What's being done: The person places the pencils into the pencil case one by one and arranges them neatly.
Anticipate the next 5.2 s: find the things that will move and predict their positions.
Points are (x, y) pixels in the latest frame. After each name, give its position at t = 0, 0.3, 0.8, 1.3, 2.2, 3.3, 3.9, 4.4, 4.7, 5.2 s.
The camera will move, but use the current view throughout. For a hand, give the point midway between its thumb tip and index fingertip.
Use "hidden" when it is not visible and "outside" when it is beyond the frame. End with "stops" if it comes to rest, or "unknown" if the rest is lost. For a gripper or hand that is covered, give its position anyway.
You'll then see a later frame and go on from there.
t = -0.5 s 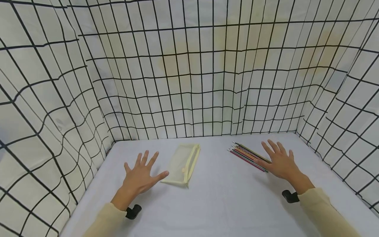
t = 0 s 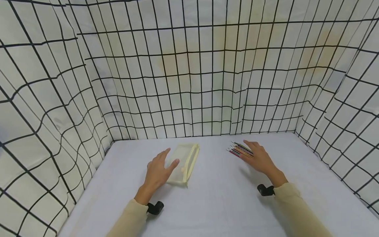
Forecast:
red pencil: (238, 156) (238, 156) (238, 156) (238, 156) (234, 161) (217, 168) (204, 172) (195, 170) (189, 169) (185, 168)
left hand: (168, 154) (172, 154) (177, 161) stops
right hand: (234, 147) (229, 144) (230, 149) (231, 155) (231, 158) (216, 155) (205, 158) (194, 157) (189, 155) (186, 154)

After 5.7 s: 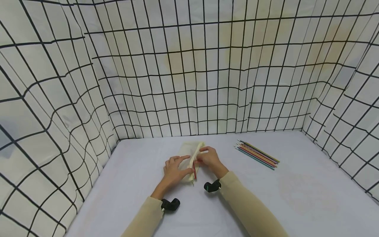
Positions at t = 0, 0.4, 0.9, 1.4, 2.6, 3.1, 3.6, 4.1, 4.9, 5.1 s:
teal-grey pencil: (255, 159) (255, 159) (255, 159) (255, 159) (255, 159) (255, 159) (255, 159) (246, 157) stops
right hand: (191, 154) (192, 155) (192, 164) (188, 159) (209, 150) (234, 150) (240, 153) (240, 156) stops

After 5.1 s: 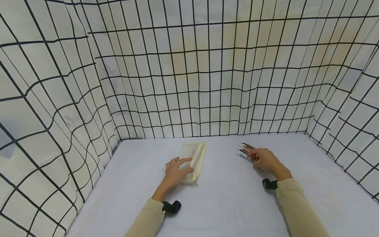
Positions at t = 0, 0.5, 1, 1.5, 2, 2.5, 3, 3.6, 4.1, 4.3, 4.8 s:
teal-grey pencil: (250, 161) (251, 161) (253, 161) (247, 158) (243, 160) (228, 164) (212, 166) (200, 165) (197, 166) (195, 166) (192, 163)
right hand: (243, 160) (240, 157) (238, 152) (236, 147) (233, 147) (222, 151) (208, 154) (196, 152) (194, 152) (194, 152) (191, 154)

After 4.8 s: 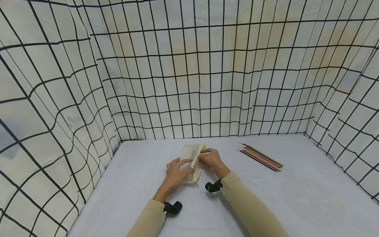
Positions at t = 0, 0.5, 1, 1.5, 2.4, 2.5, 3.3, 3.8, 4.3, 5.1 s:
dark blue pencil: (259, 161) (259, 161) (259, 161) (259, 161) (259, 161) (259, 161) (251, 158) (253, 160) (255, 161) (246, 157)
right hand: (192, 155) (198, 155) (216, 151) (229, 150) (242, 153) (242, 154) (245, 157) (245, 159) (241, 156) (234, 148)

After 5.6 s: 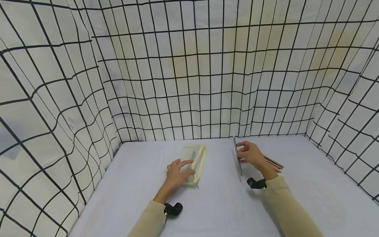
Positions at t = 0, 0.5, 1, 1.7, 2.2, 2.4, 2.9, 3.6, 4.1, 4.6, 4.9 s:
dark blue pencil: (238, 158) (231, 159) (221, 163) (216, 165) (211, 165) (208, 165) (202, 165) (196, 165) stops
right hand: (229, 149) (222, 151) (213, 154) (208, 157) (204, 158) (201, 159) (195, 157) (190, 158) (192, 159) (204, 155) (215, 151)

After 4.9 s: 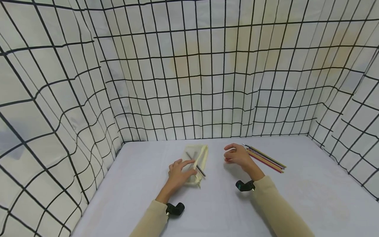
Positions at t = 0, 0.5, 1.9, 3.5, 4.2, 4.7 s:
red pencil: (263, 162) hidden (255, 158) (252, 158) (238, 158) (227, 162)
right hand: (217, 151) (235, 150) (251, 158) (241, 153) (230, 151) (220, 154)

